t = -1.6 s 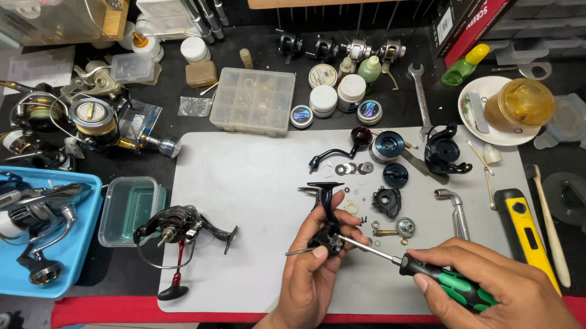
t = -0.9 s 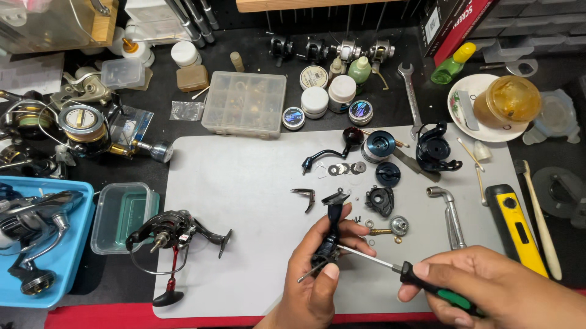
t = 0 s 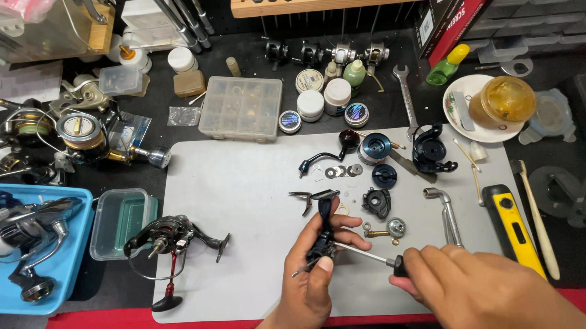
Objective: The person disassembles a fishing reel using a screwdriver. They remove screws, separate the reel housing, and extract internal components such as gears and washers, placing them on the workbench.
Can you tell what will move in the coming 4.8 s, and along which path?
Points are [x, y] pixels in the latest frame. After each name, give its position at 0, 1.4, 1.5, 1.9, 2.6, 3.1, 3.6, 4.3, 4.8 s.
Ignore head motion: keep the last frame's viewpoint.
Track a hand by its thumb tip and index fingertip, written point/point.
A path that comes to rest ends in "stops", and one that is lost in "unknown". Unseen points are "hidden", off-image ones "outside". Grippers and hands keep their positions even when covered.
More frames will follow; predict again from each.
dark blue reel body: [322, 244] [322, 236] [322, 236] [322, 235] [324, 204] [312, 194] [316, 192] [316, 194] [315, 205]
green and black screwdriver: [403, 266] [403, 241] [402, 242] [402, 242] [419, 229] [402, 212] [394, 210] [436, 219] [439, 227]
thin steel reel shaft: [303, 269] [303, 259] [304, 258] [304, 257] [302, 214] [291, 198] [293, 195] [290, 195] [295, 207]
left hand: [325, 255]/[333, 204] [326, 245]/[335, 201] [325, 244]/[341, 210] [325, 242]/[334, 197] [324, 210]/[340, 173] [313, 196]/[330, 161] [315, 197]/[335, 161] [321, 187]/[341, 167] [343, 202]/[346, 177]
right hand: [404, 281]/[415, 252] [384, 266]/[426, 237] [389, 265]/[436, 254] [392, 262]/[432, 251] [429, 239]/[419, 230] [438, 213]/[402, 208] [401, 213]/[407, 196] [418, 233]/[435, 207] [419, 240]/[436, 216]

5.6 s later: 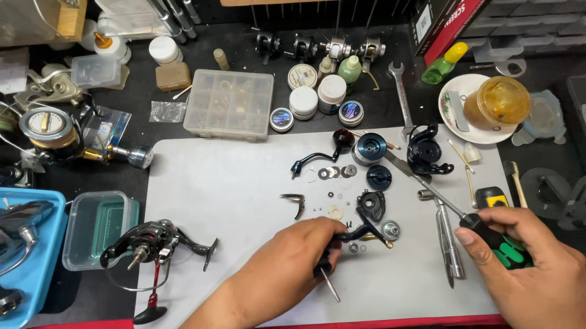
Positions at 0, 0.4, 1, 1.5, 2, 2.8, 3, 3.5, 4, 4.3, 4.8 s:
dark blue reel body: [330, 249] [352, 251] [308, 233] [308, 221] [332, 176] [325, 164] [328, 166] [327, 162] [340, 160] [338, 163] [337, 158]
green and black screwdriver: [478, 227] [469, 225] [428, 232] [425, 225] stops
thin steel reel shaft: [331, 286] [340, 295] [288, 237] [281, 203] [322, 159] [317, 137] [318, 133] [317, 127] [332, 128] stops
left hand: [337, 253]/[345, 234] [322, 262]/[343, 255] [344, 235]/[343, 221] [283, 183]/[322, 198] [314, 130]/[355, 151] [298, 137]/[340, 140] [304, 139]/[340, 126] [307, 143]/[334, 115] [321, 157]/[337, 118] [321, 156]/[337, 122] [316, 147]/[336, 116]
right hand: [465, 229]/[483, 214] [454, 234]/[468, 217] [419, 237]/[431, 236] [415, 228]/[431, 229] [459, 133]/[450, 133] [389, 121]/[378, 131] [389, 118]/[376, 122] [387, 121]/[374, 123] [397, 124]/[383, 120] [394, 131]/[384, 133] [399, 117]/[386, 111]

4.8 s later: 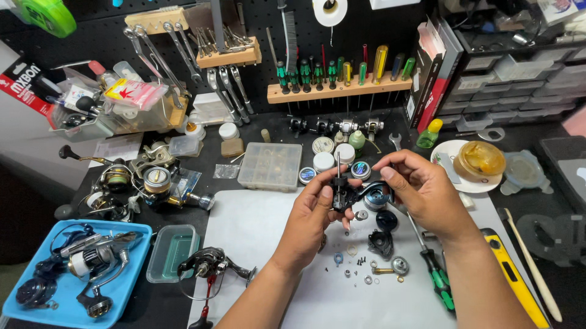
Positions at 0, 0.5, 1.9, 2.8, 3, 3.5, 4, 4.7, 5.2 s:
dark blue reel body: [344, 196] [348, 200] [372, 224] [375, 223] [368, 216] [359, 199] [357, 199] [343, 189] [348, 194]
thin steel reel shaft: [339, 175] [345, 180] [370, 210] [370, 213] [365, 208] [354, 200] [356, 219] [369, 292] [359, 291]
left hand: [328, 187]/[343, 168] [332, 188]/[351, 174] [359, 211]/[376, 200] [362, 210]/[377, 188] [357, 207]/[369, 180] [347, 198]/[357, 169] [343, 199]/[351, 181] [327, 187]/[336, 170] [332, 191]/[342, 173]
right hand: [384, 167]/[376, 163] [403, 154]/[382, 163] [377, 189]/[377, 195] [379, 192]/[372, 184] [407, 155]/[408, 147] [362, 233]/[357, 215] [365, 249]/[362, 242] [398, 315]/[396, 311] [387, 304]/[377, 298]

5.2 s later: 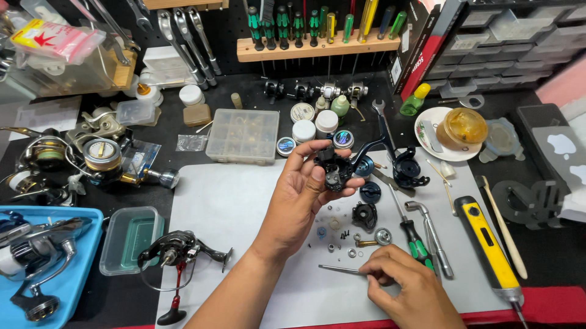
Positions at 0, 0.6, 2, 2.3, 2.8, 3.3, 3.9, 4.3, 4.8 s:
dark blue reel body: [337, 171] [351, 182] [359, 190] [361, 189] [360, 187] [361, 187] [359, 185] [348, 195] [344, 203]
metal tweezers: [430, 243] [432, 249] [387, 219] [386, 217] [391, 220] [396, 220] [397, 219] [400, 212] [379, 210]
left hand: [319, 168]/[328, 147] [336, 181]/[345, 152] [349, 191]/[353, 166] [350, 191]/[355, 166] [345, 186]/[353, 166] [353, 191]/[354, 168] [349, 188]/[352, 167] [347, 185]/[356, 180] [363, 193]/[356, 201]
right hand: [370, 280]/[360, 275] [434, 250]/[437, 253] [387, 230]/[392, 217] [386, 227]/[389, 220] [386, 227]/[389, 216] [389, 225]/[393, 215] [387, 220]/[389, 217] [395, 217]/[402, 209] [384, 229]/[391, 215]

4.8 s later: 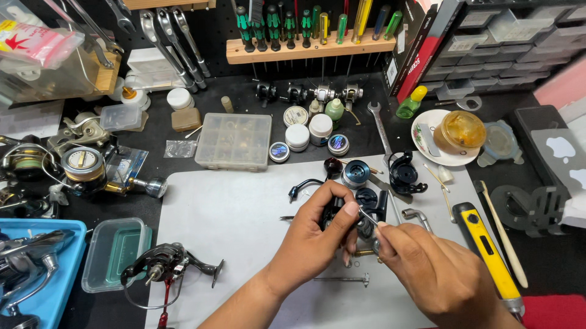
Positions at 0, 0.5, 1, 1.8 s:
dark blue reel body: [337, 215] [340, 217] [338, 219] [352, 213]
metal tweezers: [374, 222] [395, 216] [380, 236] [397, 249]
left hand: [357, 205]/[350, 213] [357, 204]/[355, 218] [356, 206]/[357, 220] [329, 210]/[344, 162]
right hand: [379, 242]/[386, 228] [397, 228]/[396, 208] [373, 225]/[372, 213] [367, 230]/[370, 227]

